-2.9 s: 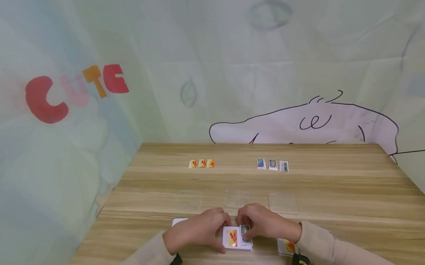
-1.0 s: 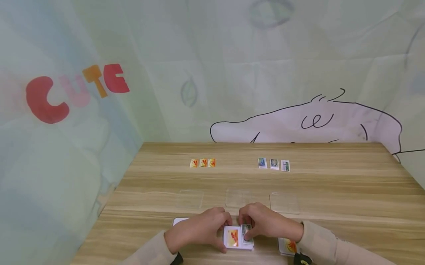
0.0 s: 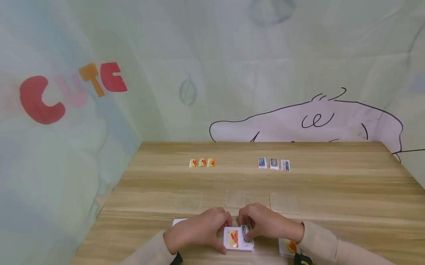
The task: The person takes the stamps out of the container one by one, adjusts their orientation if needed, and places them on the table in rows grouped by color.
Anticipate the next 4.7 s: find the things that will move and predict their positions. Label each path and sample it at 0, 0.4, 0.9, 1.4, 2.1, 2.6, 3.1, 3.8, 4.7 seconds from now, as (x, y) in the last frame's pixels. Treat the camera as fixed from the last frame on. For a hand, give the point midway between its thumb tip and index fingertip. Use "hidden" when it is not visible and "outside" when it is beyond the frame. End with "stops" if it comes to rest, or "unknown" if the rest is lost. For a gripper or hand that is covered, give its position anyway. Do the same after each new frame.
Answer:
blue-green landscape stamp: (247, 236) (247, 235) (247, 235) (249, 236) (249, 235) (249, 231) (249, 229) stops
right hand: (234, 231) (234, 231) (233, 231) (236, 230) (237, 225) (238, 220) (238, 218) stops

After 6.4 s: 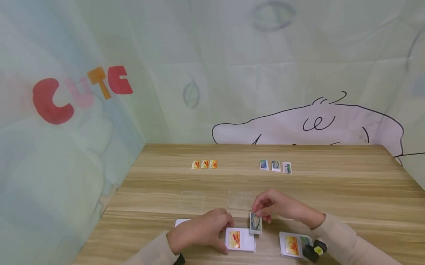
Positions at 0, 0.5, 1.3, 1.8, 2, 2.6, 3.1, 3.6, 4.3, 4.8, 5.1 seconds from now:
blue-green landscape stamp: (256, 223) (259, 218) (269, 211) (274, 207) (277, 204) (282, 197) (283, 192) (286, 191) (289, 189) (291, 187) (293, 186)
right hand: (246, 213) (249, 208) (259, 201) (264, 197) (268, 194) (272, 187) (274, 183) (276, 182) (281, 180) (283, 178) (285, 176)

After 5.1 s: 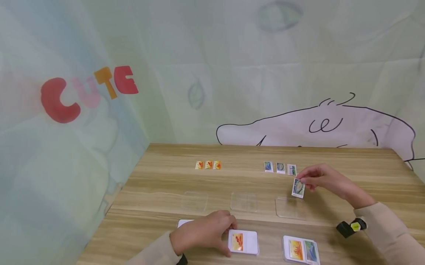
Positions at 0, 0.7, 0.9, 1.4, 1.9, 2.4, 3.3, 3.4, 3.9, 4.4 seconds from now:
blue-green landscape stamp: (298, 188) (305, 181) (306, 180) (308, 177) (308, 174) (308, 173) (304, 171) stops
right hand: (289, 179) (294, 173) (296, 172) (298, 169) (299, 167) (298, 165) stops

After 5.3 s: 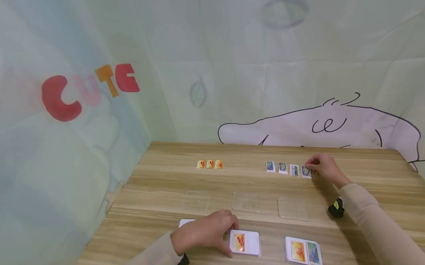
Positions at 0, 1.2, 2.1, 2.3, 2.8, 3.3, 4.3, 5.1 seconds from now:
right hand: (296, 166) (292, 166) (267, 182) (261, 188) (243, 206) (234, 218) (232, 231) (229, 233)

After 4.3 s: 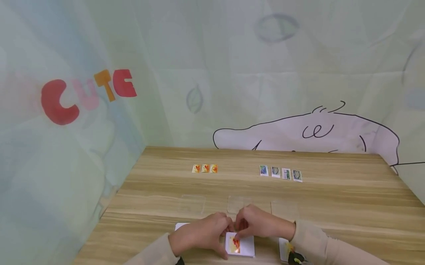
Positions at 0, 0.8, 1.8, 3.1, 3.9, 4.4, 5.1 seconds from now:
orange and yellow stamp: (234, 244) (234, 244) (236, 241) (238, 238) (239, 225) (240, 216) (240, 208)
right hand: (227, 232) (225, 235) (225, 233) (228, 227) (229, 215) (231, 207) (231, 200)

